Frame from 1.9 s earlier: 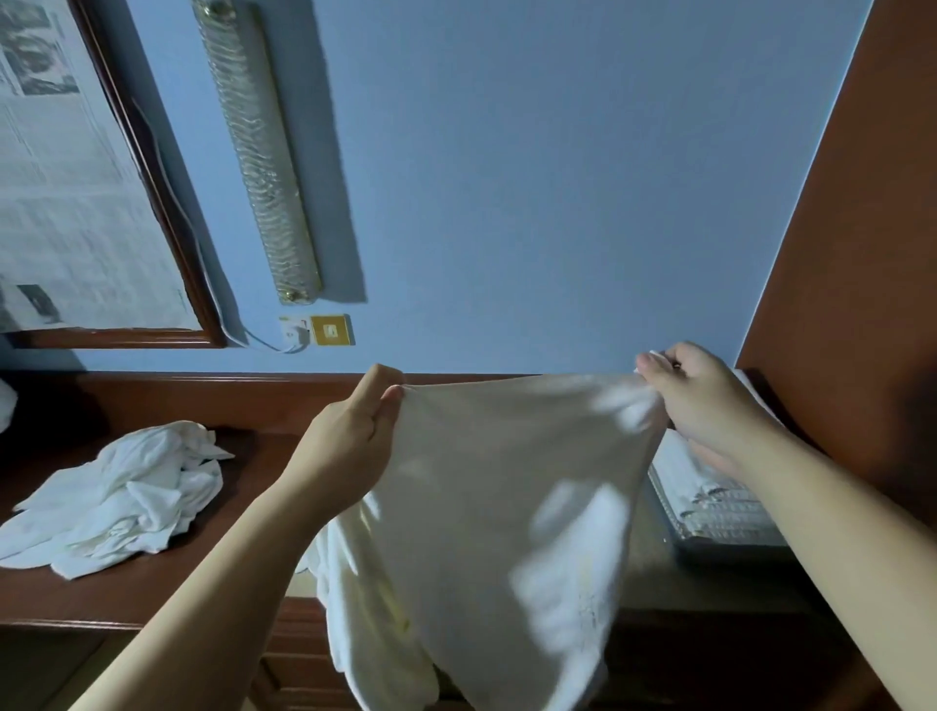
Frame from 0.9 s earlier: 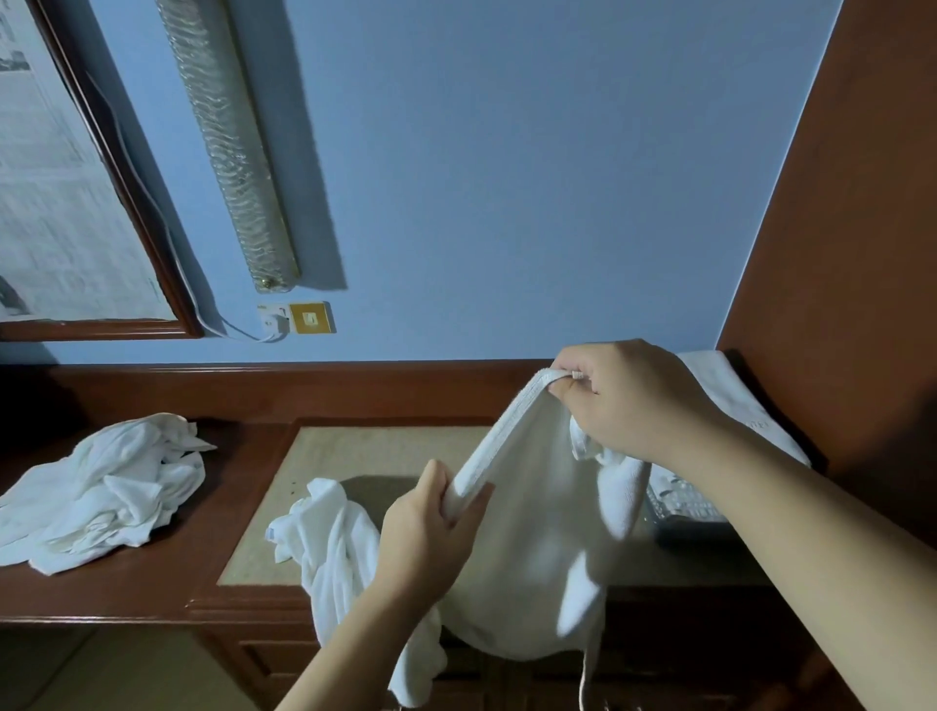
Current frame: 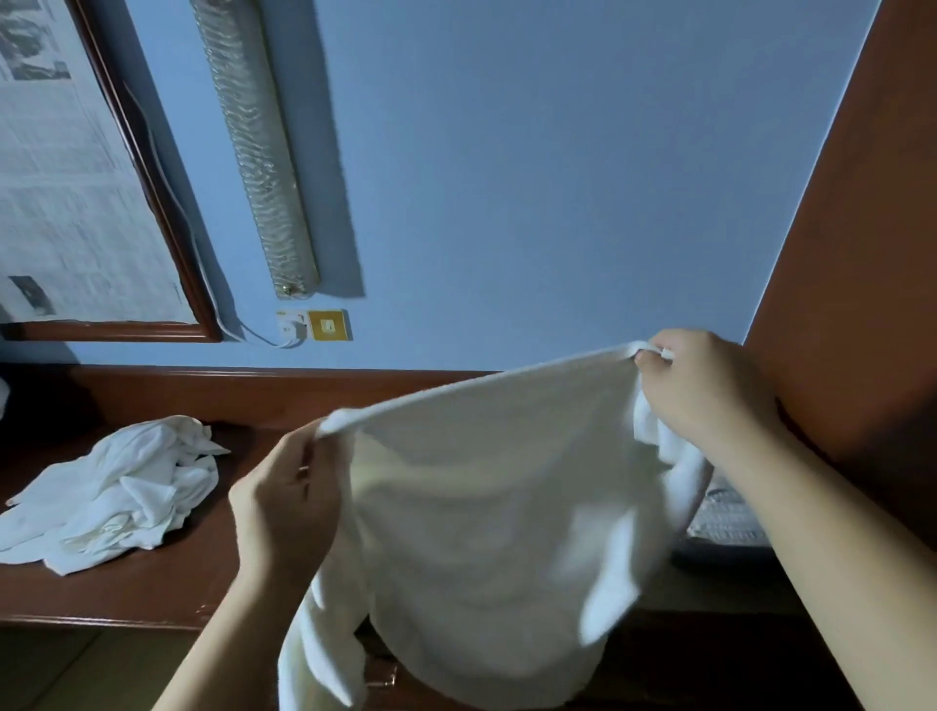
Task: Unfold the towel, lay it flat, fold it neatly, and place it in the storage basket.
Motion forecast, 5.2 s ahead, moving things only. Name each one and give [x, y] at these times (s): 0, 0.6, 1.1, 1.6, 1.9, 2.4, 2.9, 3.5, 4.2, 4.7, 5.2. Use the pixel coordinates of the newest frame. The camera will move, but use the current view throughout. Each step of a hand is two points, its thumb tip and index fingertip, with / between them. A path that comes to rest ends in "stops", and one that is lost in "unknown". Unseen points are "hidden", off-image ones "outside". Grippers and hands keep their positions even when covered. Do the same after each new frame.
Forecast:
white towel: [490, 520] [439, 538] [494, 603] [518, 624] [474, 624] [492, 635] [465, 685] [426, 687] [455, 663] [480, 627] [524, 593]
left hand: [322, 436]/[333, 427] [380, 289]/[395, 310] [414, 426]/[397, 440] [398, 612]/[383, 598] [327, 581]/[341, 591] [324, 661]/[341, 634] [414, 525]/[396, 563] [438, 530]/[436, 536] [363, 549]/[382, 533] [350, 589]/[346, 578] [337, 561]/[342, 560]
right hand: [652, 353]/[665, 377] [421, 349]/[446, 366] [514, 344]/[542, 359] [576, 357]/[602, 373] [564, 371]/[587, 388] [585, 382]/[609, 400] [492, 534]/[490, 475] [437, 589]/[431, 538] [451, 502]/[498, 508] [537, 419]/[585, 437] [590, 411]/[632, 432]

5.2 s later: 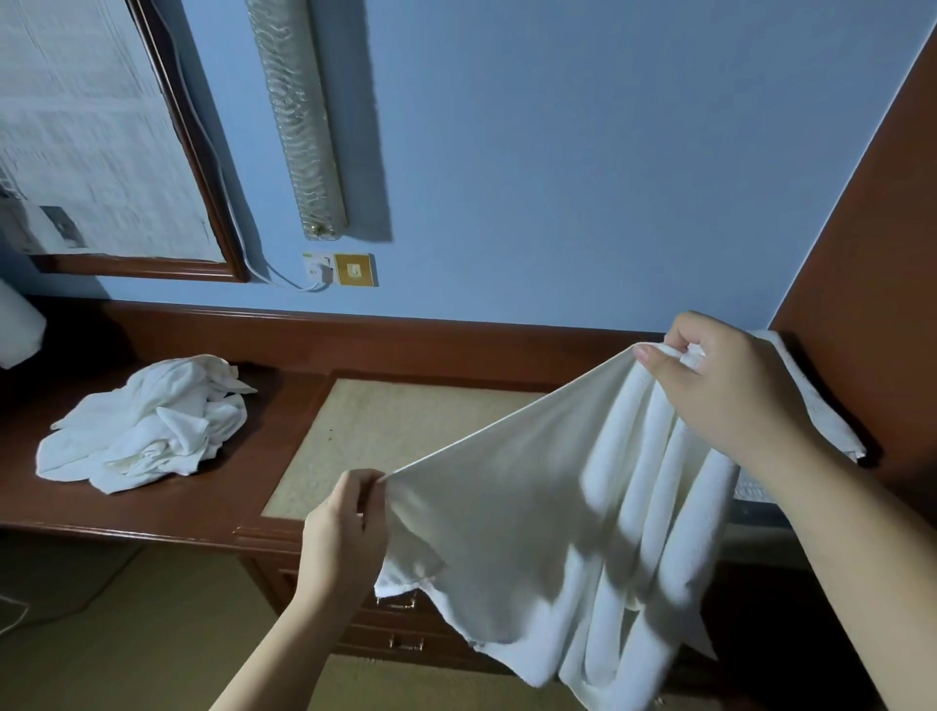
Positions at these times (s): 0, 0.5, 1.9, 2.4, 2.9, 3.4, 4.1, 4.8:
white towel: [564, 520] [556, 528] [488, 570] [519, 638] [524, 669] [535, 648] [546, 633] [534, 647]
left hand: [378, 486]/[383, 485] [402, 513]/[392, 516] [412, 481]/[406, 487] [472, 502]/[467, 545] [540, 523]/[546, 536] [533, 504]/[551, 509] [538, 516]/[556, 505] [545, 528]/[531, 523]
right hand: [643, 349]/[685, 371] [655, 359]/[699, 384] [511, 444]/[548, 453] [558, 522]/[541, 512] [560, 542]/[561, 531] [567, 547]/[544, 505] [557, 518]/[555, 512] [555, 483]/[544, 471]

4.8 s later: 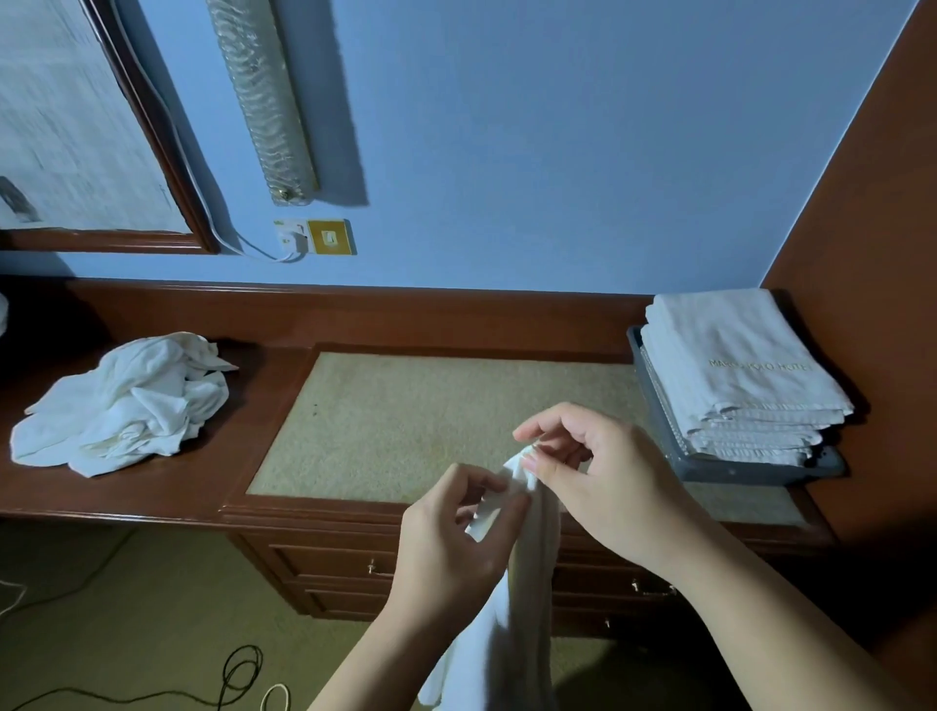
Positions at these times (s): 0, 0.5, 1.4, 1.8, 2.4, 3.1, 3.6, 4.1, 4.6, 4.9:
white towel: [509, 623] [523, 570] [540, 565] [518, 550] [510, 541] [552, 553] [598, 591] [569, 603] [573, 562] [568, 547]
left hand: [522, 501]/[507, 496] [506, 438]/[509, 453] [498, 505]/[490, 508] [452, 526]/[438, 539] [371, 538]/[389, 522] [547, 452]/[525, 417] [626, 424]/[594, 441] [643, 360]/[609, 394] [635, 332]/[603, 367] [586, 334]/[571, 361]
right hand: [532, 455]/[519, 443] [555, 414]/[555, 417] [619, 385]/[625, 384] [623, 374]/[627, 376] [660, 311]/[658, 310] [583, 378]/[592, 375] [650, 392]/[652, 386] [587, 501]/[615, 471] [595, 464]/[614, 438] [591, 455]/[594, 457]

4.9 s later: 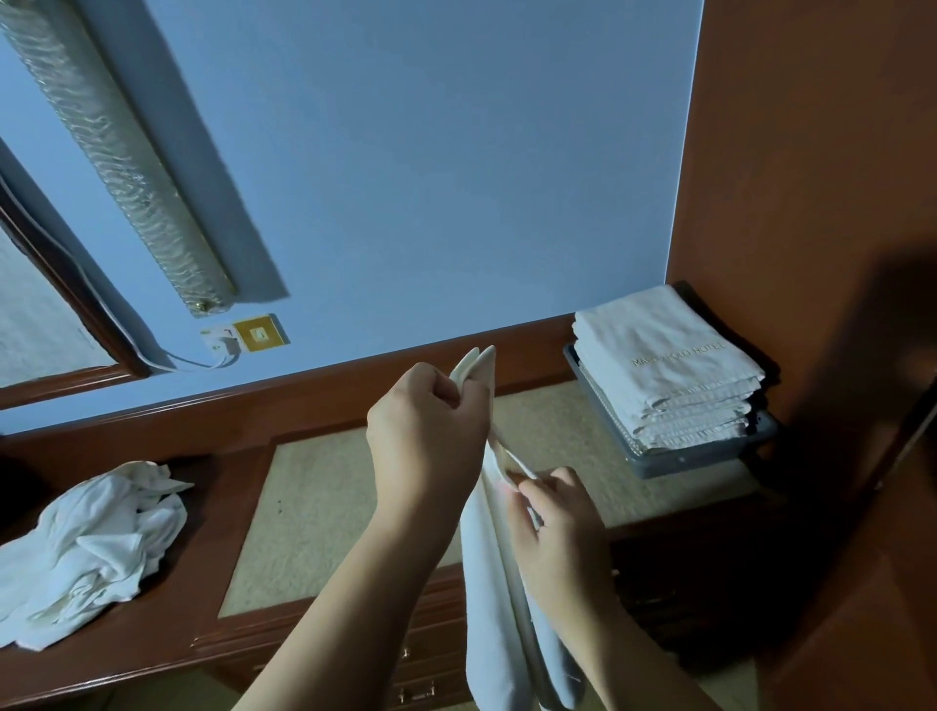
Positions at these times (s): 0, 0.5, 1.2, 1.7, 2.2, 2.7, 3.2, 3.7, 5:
white towel: [501, 586] [522, 587] [544, 618] [527, 614] [470, 614] [424, 599] [425, 564] [402, 546] [393, 594]
left hand: [464, 385]/[456, 412] [425, 493]/[403, 508] [493, 526]/[495, 513] [450, 520]/[469, 514] [424, 490]/[405, 501] [436, 492]/[390, 474] [314, 395]/[283, 393] [234, 397]/[214, 402] unknown
right hand: [516, 489]/[518, 490] [495, 474]/[520, 500] [510, 513]/[533, 536] [511, 521]/[537, 543] [498, 518]/[515, 534] [482, 562]/[498, 572] [491, 502]/[538, 525] [525, 483]/[582, 464] [604, 488]/[588, 471]

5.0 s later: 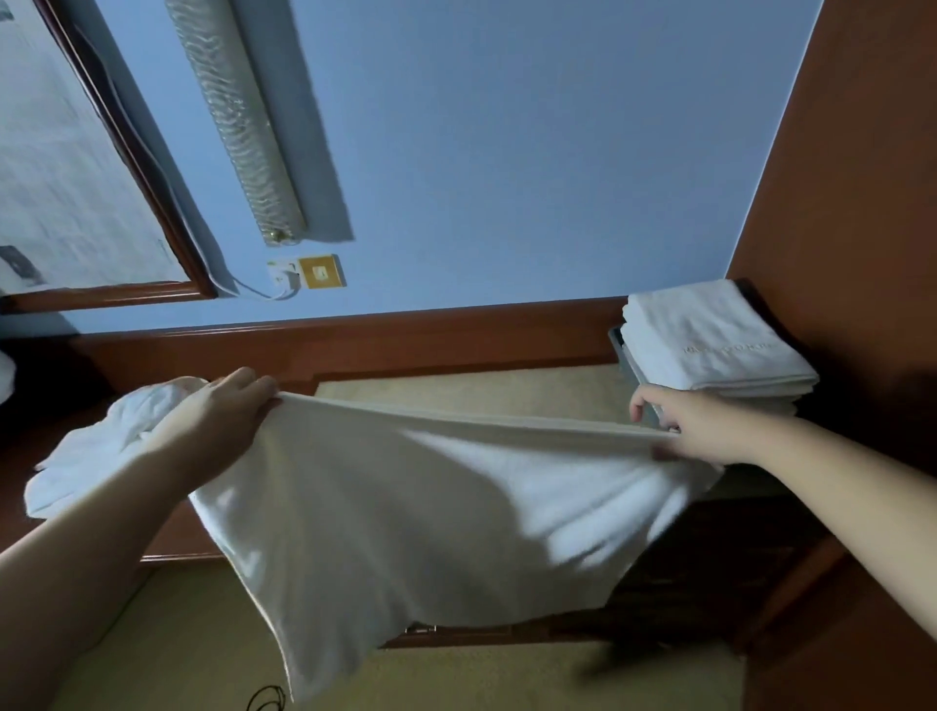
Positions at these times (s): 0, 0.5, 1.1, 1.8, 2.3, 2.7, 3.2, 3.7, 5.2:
white towel: [439, 513] [478, 539] [470, 552] [460, 495] [459, 430] [468, 437] [469, 424] [469, 419] [455, 442]
right hand: [651, 451]/[639, 432] [662, 451]/[656, 457] [626, 455]/[645, 464] [563, 418]/[594, 427] [536, 352]/[549, 358] [527, 369]/[544, 378] [527, 361]/[554, 371] [537, 366]/[556, 356] [496, 388]/[532, 377]

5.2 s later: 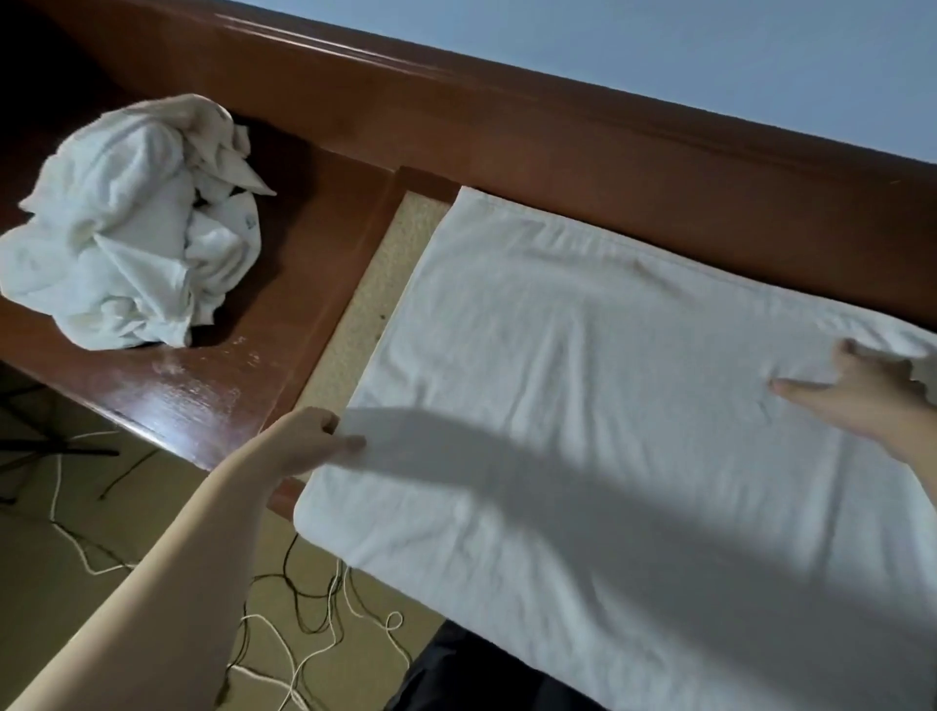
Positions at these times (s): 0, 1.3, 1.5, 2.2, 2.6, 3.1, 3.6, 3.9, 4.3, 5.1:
white towel: [615, 469] [610, 469] [609, 463] [633, 485] [607, 473] [579, 454] [592, 483] [608, 502] [632, 541] [651, 536]
left hand: [365, 439]/[339, 451] [715, 495]/[669, 411] [715, 496]/[667, 412] [639, 485]/[638, 435] [423, 350]/[411, 321] [433, 281]/[433, 277] [471, 224]/[466, 213] [516, 210]/[513, 197] [662, 199]/[642, 196] [655, 337]/[663, 346]
right hand: [757, 374]/[845, 350] outside outside [704, 640]/[740, 605] [406, 521]/[419, 517] [313, 465]/[347, 468] [373, 491]/[383, 492] [415, 551]/[447, 536] [537, 690]/[539, 679] outside

